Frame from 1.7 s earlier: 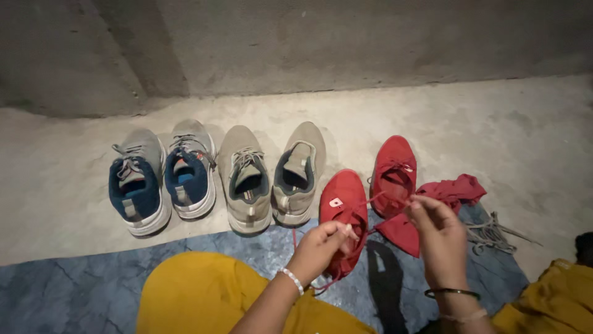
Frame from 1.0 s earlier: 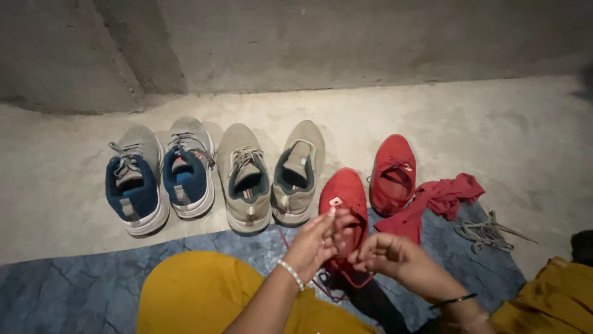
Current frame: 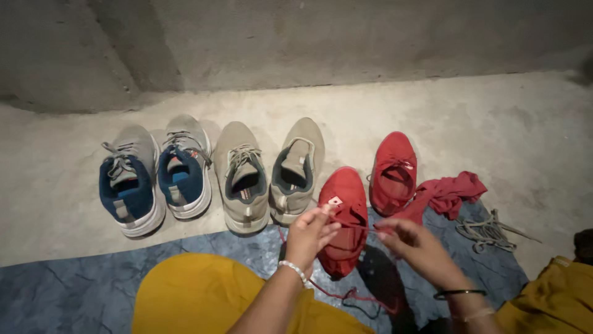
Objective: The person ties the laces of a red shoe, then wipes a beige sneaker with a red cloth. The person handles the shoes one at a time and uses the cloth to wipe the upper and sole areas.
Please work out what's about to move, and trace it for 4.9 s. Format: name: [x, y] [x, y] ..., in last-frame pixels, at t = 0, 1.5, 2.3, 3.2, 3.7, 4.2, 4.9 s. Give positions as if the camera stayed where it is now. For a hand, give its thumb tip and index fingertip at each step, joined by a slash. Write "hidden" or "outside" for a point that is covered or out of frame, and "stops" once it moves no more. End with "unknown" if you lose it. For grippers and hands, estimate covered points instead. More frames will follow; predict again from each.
red shoe with white tag: [344, 221] [346, 259] [343, 260] [343, 263] [346, 260] [346, 254] [346, 254]
red shoelace: [358, 227] [350, 237] [339, 228] [346, 230] [355, 232] [325, 211] [369, 241]
left hand: [324, 211]/[332, 212] [330, 235]/[336, 221] [328, 229]/[327, 228] [339, 228]/[334, 212] [328, 210]/[325, 201] [287, 182]/[284, 177] [266, 179]/[266, 173]
right hand: [382, 238]/[377, 228] [358, 239]/[359, 238] [348, 230]/[349, 229] [355, 235]/[361, 222] [370, 235]/[372, 229] [404, 237]/[400, 235] [406, 221]/[403, 228]

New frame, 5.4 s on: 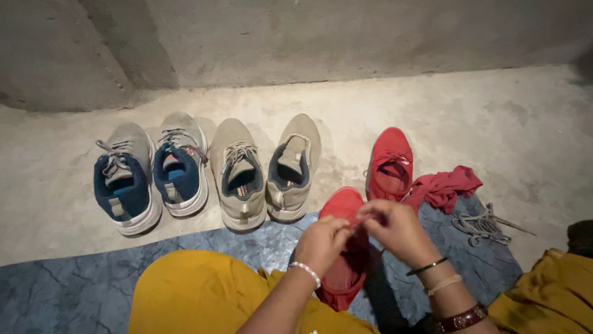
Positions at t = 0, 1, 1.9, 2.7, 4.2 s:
red shoelace: [356, 225] [354, 198] [302, 217] [334, 190] [354, 221]
left hand: [347, 228]/[347, 225] [316, 233]/[308, 219] [282, 209]/[277, 215] [298, 191]/[301, 192] [350, 221]/[348, 218]
right hand: [366, 220]/[361, 213] [374, 207]/[370, 198] [341, 226]/[341, 221] [374, 202]/[370, 197] [372, 230]/[364, 217]

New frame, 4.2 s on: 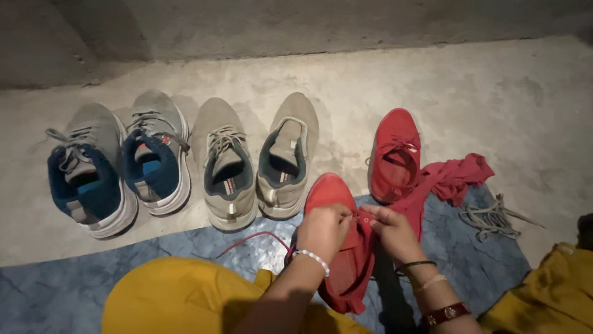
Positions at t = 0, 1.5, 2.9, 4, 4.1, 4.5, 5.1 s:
red shoe with white tag: [343, 245] [337, 244] [337, 244] [364, 231] [371, 241] outside outside
red shoelace: [354, 217] [366, 215] [346, 213] [364, 191] [377, 189] [419, 207] [467, 180]
left hand: [349, 217]/[348, 213] [320, 198]/[322, 195] [284, 205]/[280, 210] [331, 175]/[324, 175] [342, 173]/[332, 170] [390, 174]/[391, 161] [465, 166]/[447, 151]
right hand: [371, 222]/[362, 208] [422, 204]/[417, 207] [395, 205]/[390, 214] [406, 184]/[399, 169] [431, 173]/[422, 159] [470, 189]/[447, 166] [514, 164]/[511, 140]

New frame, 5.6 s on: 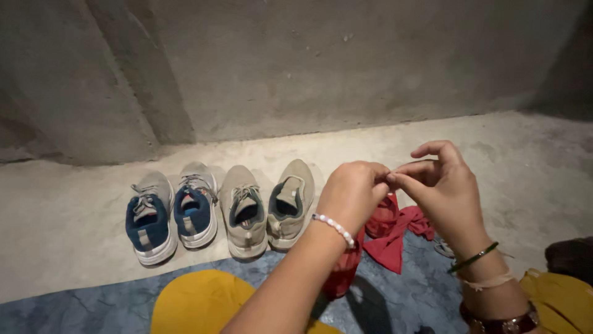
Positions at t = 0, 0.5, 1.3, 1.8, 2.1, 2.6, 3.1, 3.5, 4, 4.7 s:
red shoe with white tag: [347, 258] [343, 258] [342, 244] [340, 253] [338, 249] [345, 247] [348, 245] [347, 252] stops
red shoelace: [387, 184] [383, 174] [368, 194] [361, 202] [365, 225] [370, 246] [374, 242] [369, 232] [382, 203] [362, 212]
left hand: [388, 185]/[390, 179] [389, 174]/[384, 170] [371, 169]/[369, 163] [365, 169]/[360, 170] [334, 196]/[336, 222] [370, 259]/[356, 254] [364, 256]/[351, 251] [344, 238]/[338, 235] [302, 269]/[296, 267] [333, 246]/[326, 252]
right hand: [399, 174]/[416, 156] [337, 276]/[345, 243] [370, 215]/[367, 218] [358, 235]/[363, 229] [386, 211]/[380, 218] [390, 218]/[382, 224] [409, 222]/[400, 227] [394, 213]/[392, 211] [393, 181]/[386, 180] [379, 198]/[374, 190]

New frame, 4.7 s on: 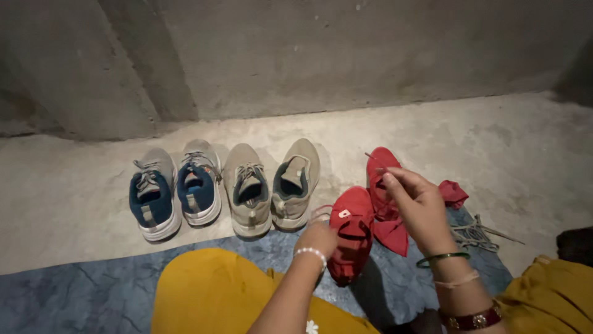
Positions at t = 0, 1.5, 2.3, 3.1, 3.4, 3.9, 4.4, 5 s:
red shoelace: [369, 195] [382, 169] [368, 217] [362, 212] [354, 212] [341, 214] [344, 215] [362, 215]
left hand: [337, 228]/[330, 234] [376, 164]/[378, 157] [342, 208]/[333, 225] [342, 217]/[341, 209] [333, 217]/[334, 211] [331, 216]/[333, 211] [337, 214]/[338, 210] [325, 200]/[327, 198]
right hand: [388, 180]/[382, 172] [393, 171]/[389, 162] [410, 185]/[406, 184] [391, 198]/[388, 195] [362, 212]/[361, 210] [345, 215]/[346, 216] [344, 220]/[347, 214] [393, 211]/[392, 204]

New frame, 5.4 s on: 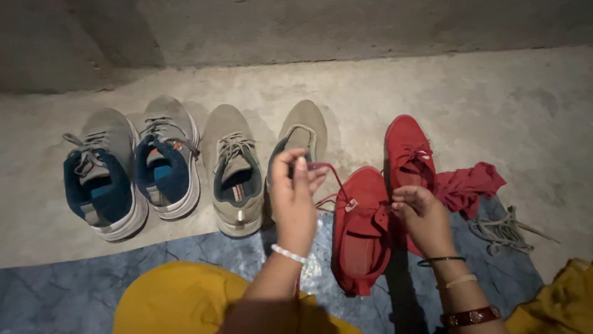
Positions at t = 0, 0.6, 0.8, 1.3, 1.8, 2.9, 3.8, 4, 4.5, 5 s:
red shoe with white tag: [362, 230] [362, 230] [359, 233] [358, 224] [357, 232] [358, 235] [367, 238] [367, 238] [364, 236] [356, 241]
red shoelace: [339, 184] [350, 186] [359, 197] [347, 223] [354, 233] [356, 213] [391, 204] [381, 193] [390, 194] [369, 199]
left hand: [301, 160]/[302, 151] [326, 178]/[338, 164] [348, 218]/[350, 197] [341, 213]/[349, 205] [335, 227]/[344, 229] [344, 200]/[330, 206] [395, 201]/[400, 203] [358, 172]/[367, 181] [360, 229]/[370, 213] [361, 205]/[370, 176]
right hand: [399, 203]/[397, 193] [361, 189]/[354, 176] [370, 184]/[364, 182] [339, 265]/[327, 259] [373, 233]/[370, 225] [388, 226]/[373, 208] [389, 195]/[386, 189] [424, 171]/[415, 171] [502, 148]/[450, 149] [388, 229]/[367, 214]

